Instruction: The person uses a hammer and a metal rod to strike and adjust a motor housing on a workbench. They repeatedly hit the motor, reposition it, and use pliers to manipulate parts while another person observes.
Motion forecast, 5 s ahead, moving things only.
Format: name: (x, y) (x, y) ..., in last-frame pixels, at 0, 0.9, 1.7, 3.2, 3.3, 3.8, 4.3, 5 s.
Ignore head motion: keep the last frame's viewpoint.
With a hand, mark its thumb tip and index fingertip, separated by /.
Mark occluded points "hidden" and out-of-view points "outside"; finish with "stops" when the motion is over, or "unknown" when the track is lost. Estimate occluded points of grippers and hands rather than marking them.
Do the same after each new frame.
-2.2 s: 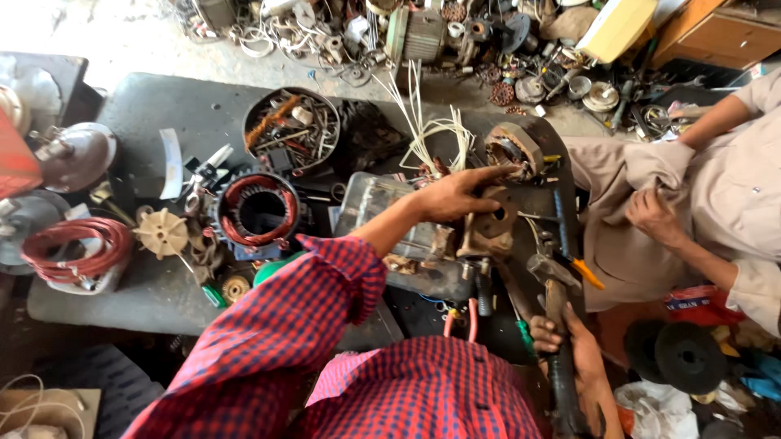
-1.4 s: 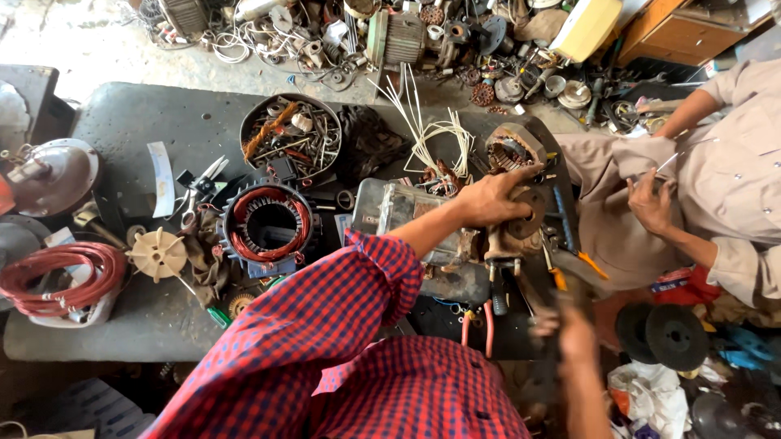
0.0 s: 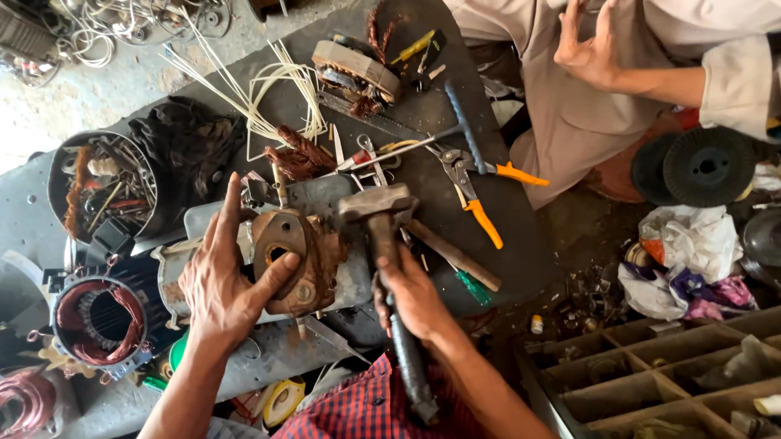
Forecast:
black-handled hammer: (393, 280) (398, 273) (462, 269) hidden hidden hidden (381, 276) hidden
rusty gray pump motor: (262, 268) (242, 282) (201, 275) (155, 256) (160, 258) (176, 268) (214, 293) (253, 303)
left hand: (301, 260)/(228, 177) (300, 265)/(228, 181) (205, 253)/(148, 207) (187, 269)/(154, 230) (195, 271)/(158, 230) (214, 268)/(163, 230) (197, 306)/(85, 323) (206, 288)/(112, 323)
right hand: (382, 262)/(377, 256) (388, 250)/(386, 257) (442, 256)/(443, 260) (446, 275)/(447, 260) (441, 271)/(442, 257) (442, 252)/(447, 238) (339, 208)/(338, 192) (312, 236)/(293, 253)

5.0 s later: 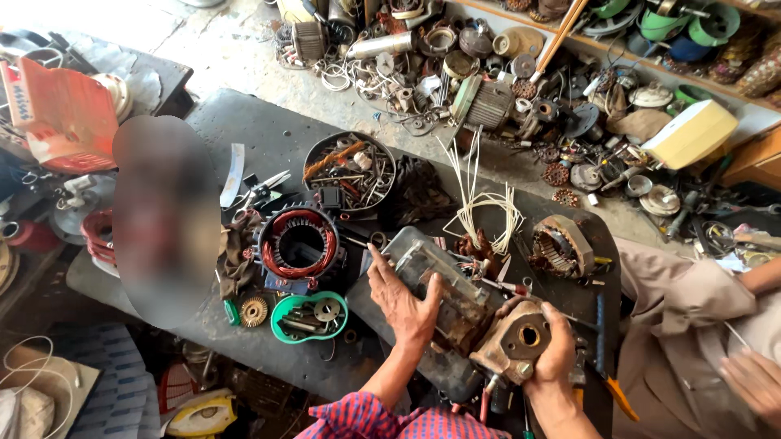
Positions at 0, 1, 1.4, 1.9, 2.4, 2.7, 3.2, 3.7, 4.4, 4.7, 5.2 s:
rusty gray pump motor: (464, 311) (473, 313) (485, 316) stops
blue T-handle socket wrench: (574, 320) (574, 320) (571, 303) (566, 301) (632, 410) (620, 435) (584, 421) (570, 417) (576, 420) (564, 416) (583, 431)
left hand: (441, 275)/(369, 246) (499, 377)/(475, 317) (496, 395)/(461, 348) (487, 429)/(474, 403) (542, 388)/(532, 365) (536, 379)/(536, 370) (514, 371)/(516, 358) (509, 364)/(506, 353) (516, 362)/(512, 350) stops
right hand: (552, 305)/(514, 303) (567, 422)/(571, 410) (616, 355)/(624, 343) (611, 313)/(612, 312) outside outside outside outside outside outside outside

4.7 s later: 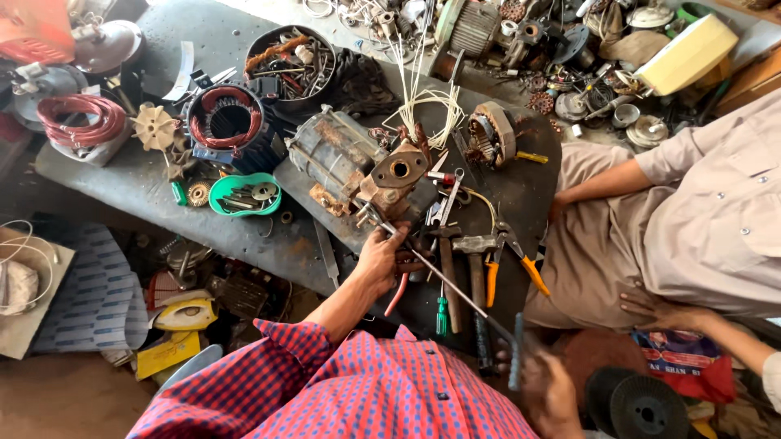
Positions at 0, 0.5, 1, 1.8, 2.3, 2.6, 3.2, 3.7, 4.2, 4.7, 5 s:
blue T-handle socket wrench: (449, 282) (452, 285) (454, 288) (484, 256) (479, 249) (479, 250) (475, 255) (493, 269) (472, 208) (465, 203) (465, 203)
left hand: (402, 227)/(404, 224) (401, 227)/(405, 224) (405, 234)/(413, 230) (437, 207)/(438, 206) (437, 206)/(437, 202) (433, 206)/(434, 202) (432, 204)/(432, 201) (447, 226)/(449, 221) (413, 211)/(420, 190) (291, 166)/(288, 147) (298, 134)/(286, 109)
right hand: (522, 356)/(526, 331) (526, 341)/(518, 317) (518, 360)/(513, 354) (536, 307)/(539, 303) (533, 314)/(532, 309) (552, 306)/(558, 298) (554, 316)/(558, 308) (561, 335)/(551, 325) (503, 241)/(498, 226) (463, 298)/(486, 270) (466, 301)/(489, 282)

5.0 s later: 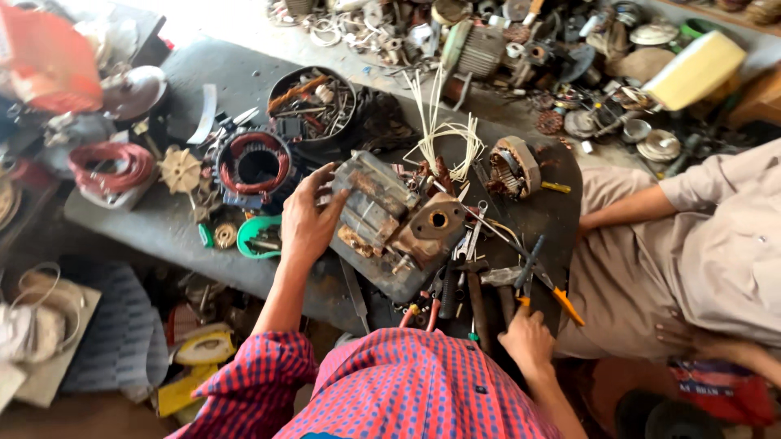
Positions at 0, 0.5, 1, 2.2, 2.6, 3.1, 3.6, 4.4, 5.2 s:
black-handled hammer: (506, 305) (512, 364) (452, 352) (442, 333) (428, 335) (460, 374) (439, 373) (508, 385) (441, 376)
rusty gray pump motor: (390, 213) (406, 225) (410, 233) (390, 208) (388, 213) (398, 241) (407, 238) (406, 242) (393, 225)
left hand: (345, 191)/(331, 165) (366, 173)/(348, 131) (366, 180)/(352, 126) (361, 165)/(360, 119) (362, 169)/(357, 123) (363, 179)/(353, 124) (364, 178)/(348, 121) (365, 182)/(348, 123) (344, 154)/(353, 140)
right hand: (504, 334)/(526, 314) (511, 356)/(490, 360) (453, 327)/(437, 321) (456, 318)/(436, 319) (455, 324)/(443, 325) (475, 343)/(461, 347) (447, 329)/(429, 331) (507, 352)/(482, 354) (460, 346)/(439, 345)

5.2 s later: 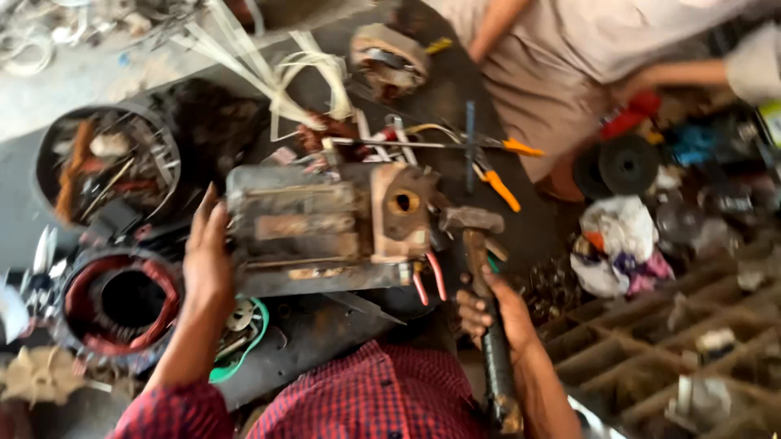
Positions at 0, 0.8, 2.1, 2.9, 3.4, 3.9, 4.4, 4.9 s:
black-handled hammer: (486, 299) (479, 277) (478, 295) (471, 291) (445, 302) (460, 309) (457, 312) (502, 279)
rusty gray pump motor: (327, 222) (325, 218) (321, 212) (321, 215) (316, 214) (322, 221) (334, 229) (351, 230)
left hand: (219, 207)/(210, 182) (225, 220)/(194, 182) (225, 215)/(201, 183) (225, 220)/(197, 190) (221, 218)/(189, 193) (225, 225)/(211, 197) (236, 225)/(220, 197) (232, 246)/(210, 221)
right hand: (488, 267)/(471, 282) (483, 245)/(467, 271) (476, 281)/(461, 294) (476, 266)/(462, 284) (458, 276)/(451, 291) (477, 283)/(466, 296) (457, 288)/(451, 311) (495, 258)/(483, 263)

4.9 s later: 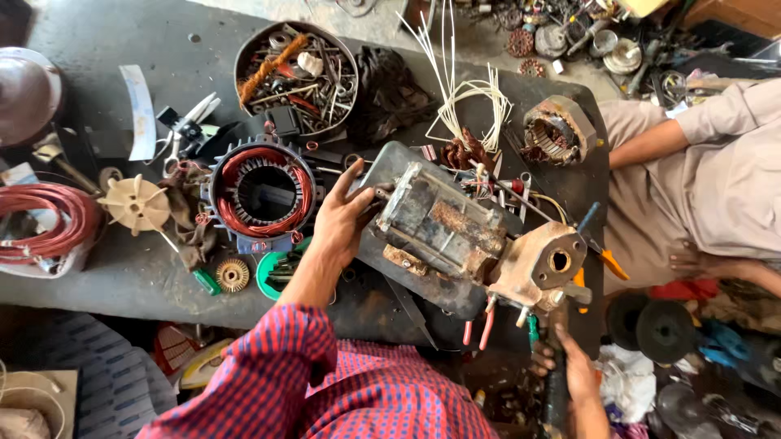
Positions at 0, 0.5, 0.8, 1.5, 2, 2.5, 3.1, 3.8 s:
black-handled hammer: (556, 351) (539, 359) (524, 344) (525, 318) (525, 318) (525, 318) (525, 318) hidden
red-handled pliers: (478, 323) (478, 323) (478, 323) (481, 321) (503, 341) (490, 370) (431, 209) (400, 135)
left hand: (374, 194)/(360, 162) (377, 195)/(361, 173) (377, 190)/(361, 165) (353, 214)/(344, 190) (324, 279)/(326, 258) (391, 399)/(390, 320) (394, 265)/(380, 232) (347, 168)/(358, 155)
right hand: (561, 330)/(545, 328) (534, 327)/(526, 327) (513, 327)/(529, 317) (465, 337)/(490, 304) (506, 359)/(497, 353) (519, 409)/(501, 384) (454, 153)/(458, 139) (409, 94)/(400, 67)

